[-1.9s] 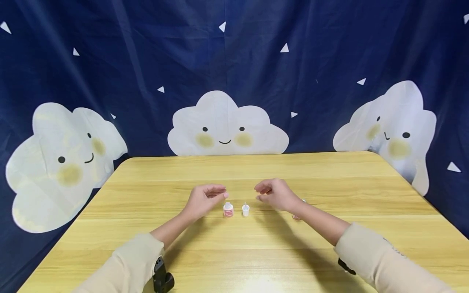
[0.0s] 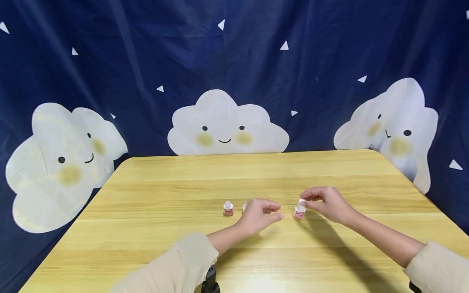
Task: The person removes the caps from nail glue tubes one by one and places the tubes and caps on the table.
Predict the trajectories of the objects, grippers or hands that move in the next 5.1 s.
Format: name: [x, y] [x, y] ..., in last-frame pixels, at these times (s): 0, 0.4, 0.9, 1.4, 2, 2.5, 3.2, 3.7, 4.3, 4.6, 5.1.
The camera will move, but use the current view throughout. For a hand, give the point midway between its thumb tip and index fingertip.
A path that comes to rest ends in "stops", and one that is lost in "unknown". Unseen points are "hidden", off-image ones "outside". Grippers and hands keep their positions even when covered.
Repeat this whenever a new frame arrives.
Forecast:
left hand: [282, 213] [292, 214] [300, 212] stops

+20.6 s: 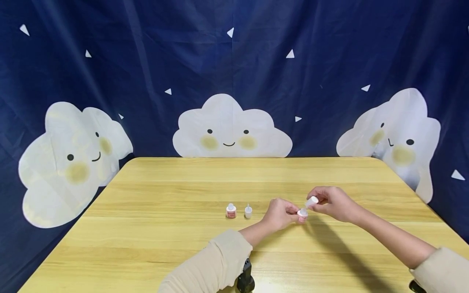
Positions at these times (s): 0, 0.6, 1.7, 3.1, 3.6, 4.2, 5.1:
white brush cap: [311, 202] [316, 203] [322, 206] [321, 212] [318, 214] [318, 216] [316, 217]
right hand: [308, 206] [313, 207] [318, 211] [317, 216] [315, 216] stops

